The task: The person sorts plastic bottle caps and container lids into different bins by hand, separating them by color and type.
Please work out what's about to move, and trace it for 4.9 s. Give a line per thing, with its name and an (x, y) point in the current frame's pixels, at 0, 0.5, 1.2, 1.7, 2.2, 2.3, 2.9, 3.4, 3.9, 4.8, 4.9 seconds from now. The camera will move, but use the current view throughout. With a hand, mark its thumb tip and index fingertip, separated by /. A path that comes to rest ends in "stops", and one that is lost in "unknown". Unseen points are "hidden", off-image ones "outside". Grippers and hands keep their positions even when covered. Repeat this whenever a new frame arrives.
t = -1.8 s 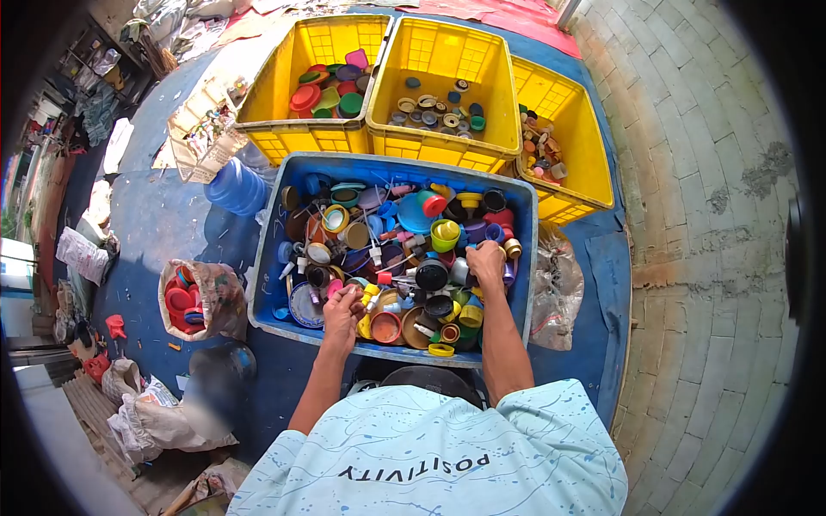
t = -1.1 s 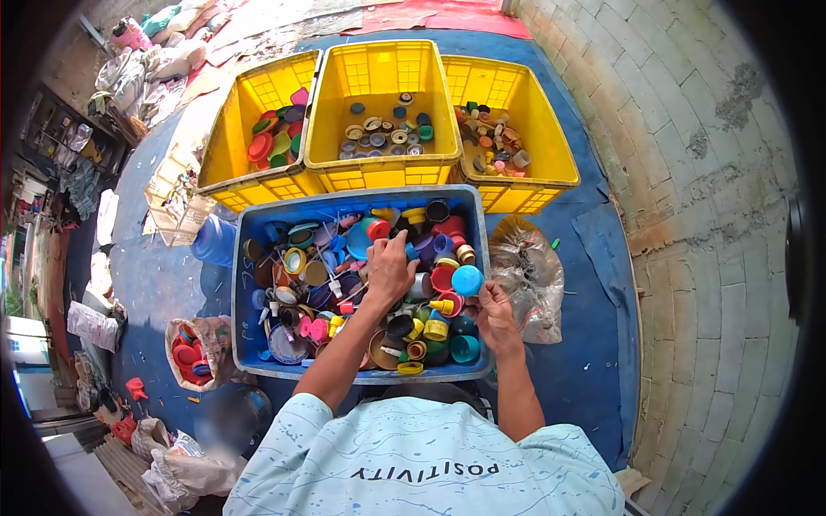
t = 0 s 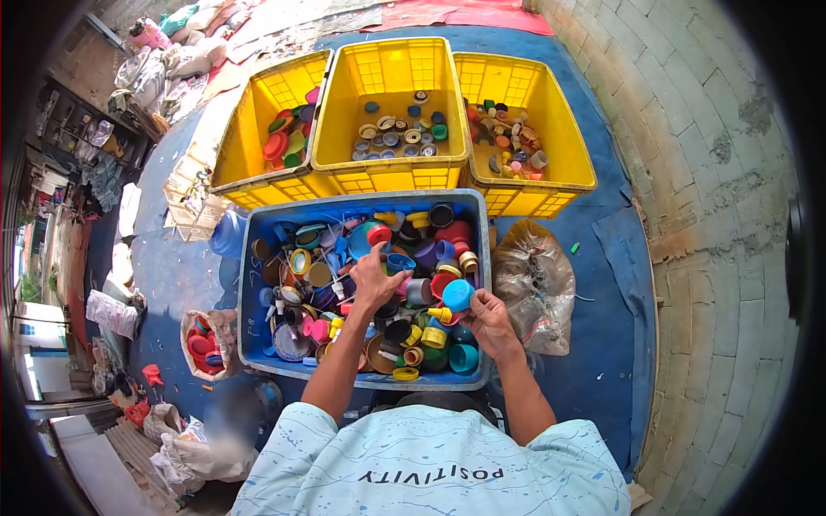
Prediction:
light blue round cap: (458, 295) (415, 281) (399, 142) hidden hidden hidden hidden hidden hidden hidden hidden
darker blue cap: (399, 263) (375, 283) (371, 138) hidden hidden hidden hidden hidden hidden hidden hidden
salmon red lid: (356, 358) (356, 358) (356, 358) (356, 358) (356, 358) (356, 358) (352, 356) (383, 338) (469, 314) (440, 299) (441, 300)
plain tan jar lid: hidden hidden hidden hidden (340, 336) (340, 336) (340, 336) (340, 336) (351, 338) (359, 337) (369, 339)
left hand: (410, 273)/(383, 242) (360, 282)/(368, 281) (357, 133)/(367, 141) (301, 245)/(310, 244) (302, 314)/(305, 314) (299, 313)/(302, 313) (303, 331)/(305, 329) (343, 342)/(340, 337) (380, 352)/(360, 339) (346, 346)/(354, 344) (353, 346)/(362, 347)
right hand: (474, 297)/(470, 299) (432, 282)/(431, 278) (413, 145)/(414, 144) (441, 230)/(444, 225) (401, 306)/(402, 300) (391, 309)/(392, 302) (346, 362)/(338, 348) (379, 344)/(382, 333) (467, 323)/(474, 321) (442, 313)/(450, 306) (440, 315)/(449, 309)

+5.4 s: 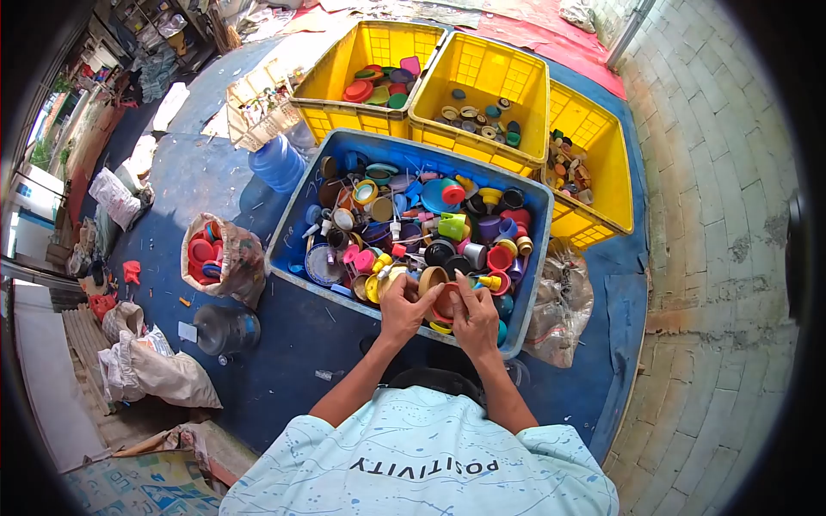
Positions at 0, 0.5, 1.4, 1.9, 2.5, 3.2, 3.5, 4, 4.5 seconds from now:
salmon red lid: (448, 302) (471, 286) stops
plain tan jar lid: (432, 283) (412, 288) (336, 300) (278, 328) (196, 328) (165, 189) (217, 144) (259, 80) (342, 29)
tan lid with white label: (423, 306) (425, 311) (415, 279) (373, 301) (259, 310) (217, 185) (282, 162) (313, 127) (386, 59)
left hand: (437, 287)/(419, 289) (415, 284)/(398, 290) (316, 297)/(347, 274) (254, 324)/(280, 307) (191, 337)/(197, 329) (159, 200)/(163, 199) (208, 151)/(214, 152) (249, 85)/(254, 89) (331, 30)/(336, 36)
right hand: (454, 298)/(459, 276) (413, 327)/(417, 311) (433, 280)/(423, 264) (344, 293)/(338, 288) (224, 300)/(227, 299) (192, 171)/(196, 172) (255, 145)/(257, 147) (281, 105)/(289, 106) (368, 36)/(372, 41)

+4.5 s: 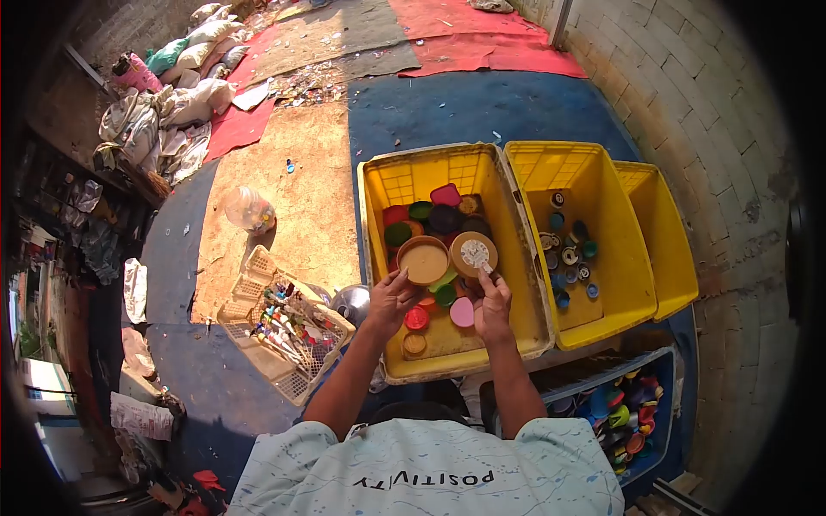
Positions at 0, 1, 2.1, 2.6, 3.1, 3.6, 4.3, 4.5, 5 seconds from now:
green and white pump head: hidden hidden hidden hidden (632, 467) (648, 471) (631, 467) (612, 470) (539, 509)
clear thin pump tube: hidden hidden hidden hidden hidden (598, 439) (577, 482) (561, 508) outside
left hand: (404, 270)/(409, 270) (365, 423)/(360, 431) outside (546, 489)/(542, 491) (573, 476)/(568, 475) (602, 443)/(596, 437) (582, 482)/(577, 480) (567, 508)/(562, 506) outside
right hand: (482, 270)/(482, 267) (421, 455)/(427, 447) (606, 509)/(608, 503) (618, 460)/(628, 455) (643, 461)/(643, 461) (644, 484)/(646, 471) (626, 480)/(622, 473) (608, 483)/(602, 479) outside/(531, 513)

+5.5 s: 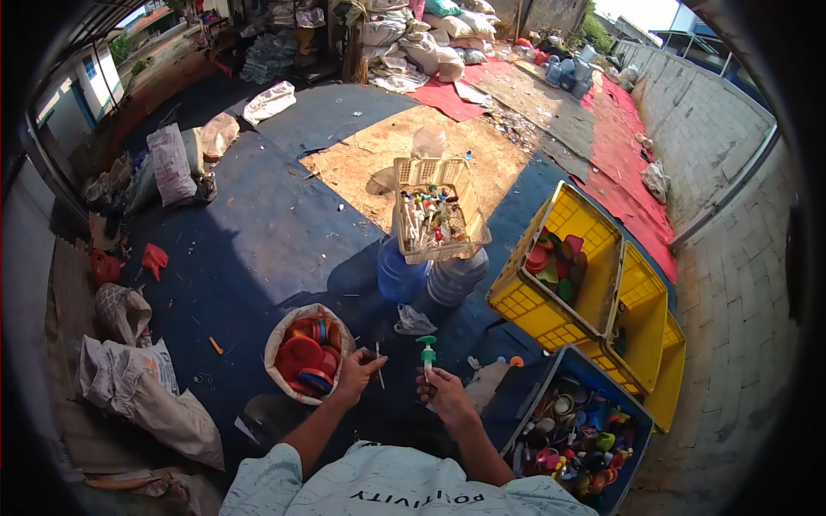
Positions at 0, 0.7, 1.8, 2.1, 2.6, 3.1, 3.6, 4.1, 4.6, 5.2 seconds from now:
green and white pump head: (427, 353) (452, 225) hidden hidden hidden hidden hidden hidden hidden hidden
clear thin pump tube: (379, 364) (434, 238) hidden hidden hidden hidden hidden hidden hidden hidden
small white spray nozzle: hidden hidden hidden hidden hidden hidden hidden hidden (573, 464) (621, 470)
left hand: (384, 358)/(380, 359) (435, 228)/(432, 231) (427, 218)/(425, 226) (422, 251)/(420, 264) (406, 350)/(406, 360) (515, 419)/(509, 425) (582, 462)/(577, 464) (583, 447)/(578, 449) (565, 461)/(560, 462) (573, 459)/(567, 457)
right hand: (430, 370)/(421, 370) (453, 232)/(448, 237) (453, 227)/(455, 231) (451, 273)/(452, 273) (451, 376)/(455, 372) (516, 457)/(518, 450) (597, 484)/(598, 479) (577, 477)/(580, 466) (573, 472)/(577, 463) (618, 472)/(620, 469)

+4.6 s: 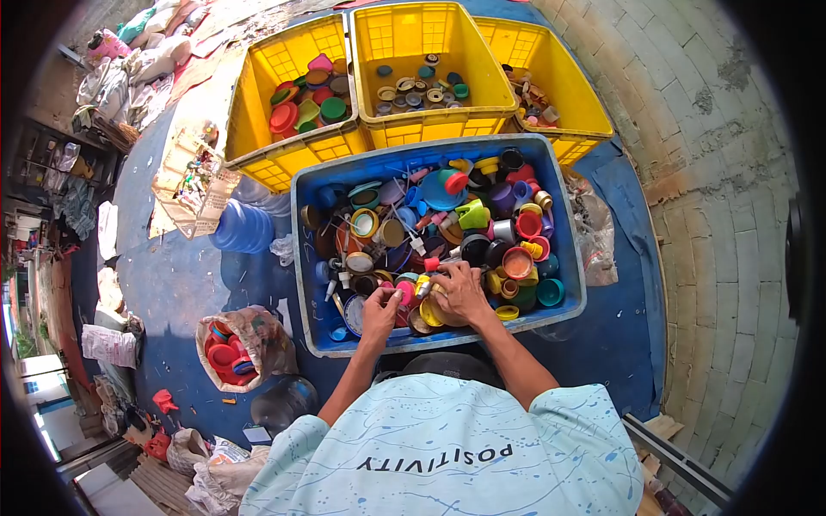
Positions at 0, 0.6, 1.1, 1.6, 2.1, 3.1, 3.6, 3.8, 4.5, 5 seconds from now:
small white spray nozzle: (426, 284) (500, 254) (540, 273) (485, 266) (393, 212) (482, 227) (462, 302) (438, 312) (235, 347) (179, 344)
red-capped pump with tube: (432, 263) (432, 263) (418, 261) (400, 258) (344, 307) (377, 268) (369, 300) (339, 318) (217, 373) (172, 378)
white pump with long tube: (418, 245) (418, 245) (418, 245) (418, 245) (411, 241) (394, 229) (379, 279) (354, 285) (228, 350) (175, 360)
left hand: (400, 292)/(400, 294) (417, 279)/(413, 279) (439, 269)/(436, 254) (413, 260)/(396, 248) (348, 306)/(334, 288) (365, 269)/(386, 265) (387, 300)/(393, 292) (354, 310)/(360, 307) (228, 375)/(228, 367) (175, 377)/(175, 374)
right hand: (438, 293)/(433, 279) (492, 262)/(498, 252) (536, 279)/(531, 275) (471, 291)/(483, 285) (399, 226)/(406, 221) (451, 235)/(448, 232) (422, 320)/(440, 326) (406, 329)/(419, 335) (240, 359)/(237, 358) (187, 360)/(187, 356)

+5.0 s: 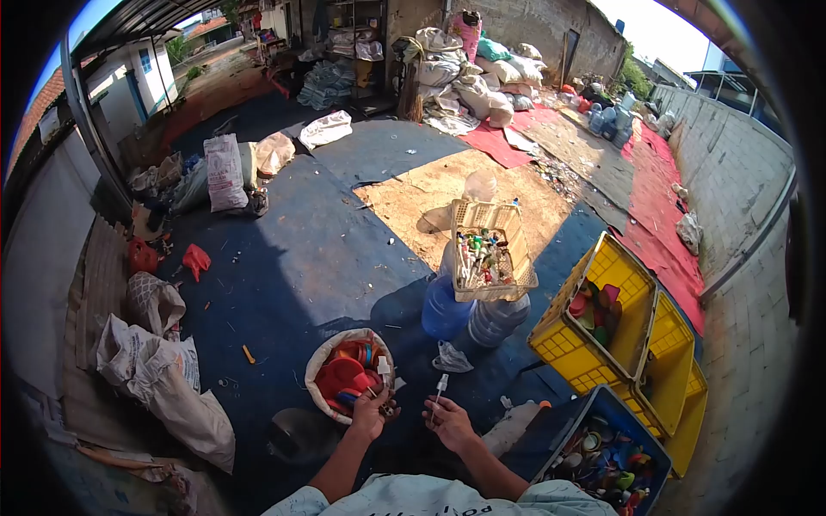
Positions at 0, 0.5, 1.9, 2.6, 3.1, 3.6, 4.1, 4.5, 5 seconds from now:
small white spray nozzle: (441, 384) (487, 297) hidden hidden hidden hidden hidden hidden hidden
red-capped pump with tube: (376, 383) (454, 297) hidden hidden hidden hidden hidden hidden hidden
white pump with long tube: (383, 368) (467, 293) hidden hidden hidden hidden hidden hidden hidden
large gold lid: outside outside outside outside (582, 512) (582, 514) (621, 515) outside (626, 508)
large blue lid: (628, 456) (628, 456) (628, 456) (628, 456) (628, 456) (628, 456) (628, 456) (629, 451) (630, 474)
left hand: (385, 389)/(387, 387) (471, 305)/(472, 306) (394, 410)/(401, 416) (584, 474)/(583, 473) (603, 498)/(599, 496) (594, 493)/(590, 491) (624, 471)/(632, 461) (625, 466)/(628, 463) (633, 476)/(630, 473)
right hand: (435, 405)/(431, 399) (484, 310)/(481, 309) (473, 436)/(477, 432) outside outside/(604, 513) outside/(600, 507) outside outside outside

